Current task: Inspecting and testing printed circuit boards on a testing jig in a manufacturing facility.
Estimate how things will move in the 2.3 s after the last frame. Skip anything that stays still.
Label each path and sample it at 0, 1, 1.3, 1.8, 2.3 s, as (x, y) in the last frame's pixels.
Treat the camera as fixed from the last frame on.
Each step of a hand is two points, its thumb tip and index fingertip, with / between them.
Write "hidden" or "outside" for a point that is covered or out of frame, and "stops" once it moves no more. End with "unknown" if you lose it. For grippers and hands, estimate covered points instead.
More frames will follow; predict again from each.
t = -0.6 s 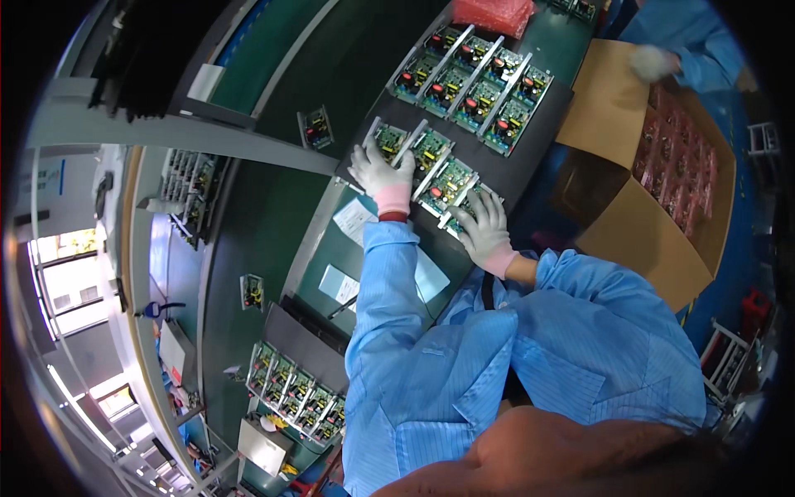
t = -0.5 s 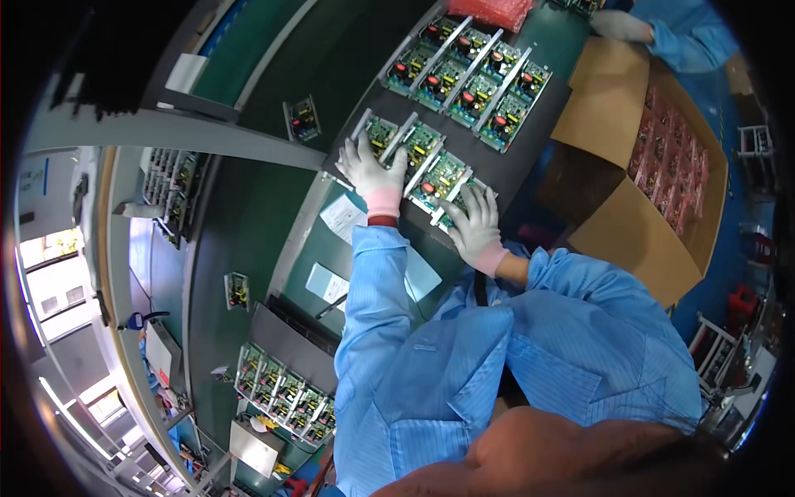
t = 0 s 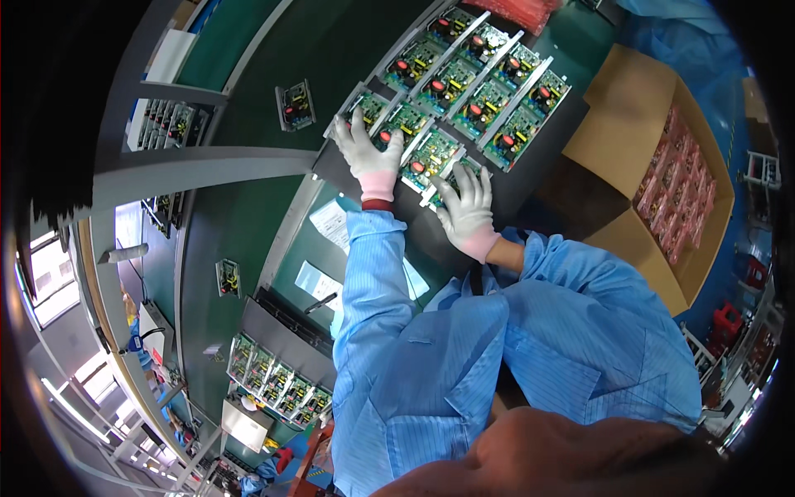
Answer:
left hand: (398, 133)/(358, 112) (377, 121)/(351, 110) (367, 123)/(349, 113) (374, 146)/(352, 137) (365, 116)/(334, 110)
right hand: (439, 208)/(434, 177) (469, 196)/(452, 174) (469, 193)/(454, 173) (525, 96)/(524, 74) (470, 42)/(459, 22)

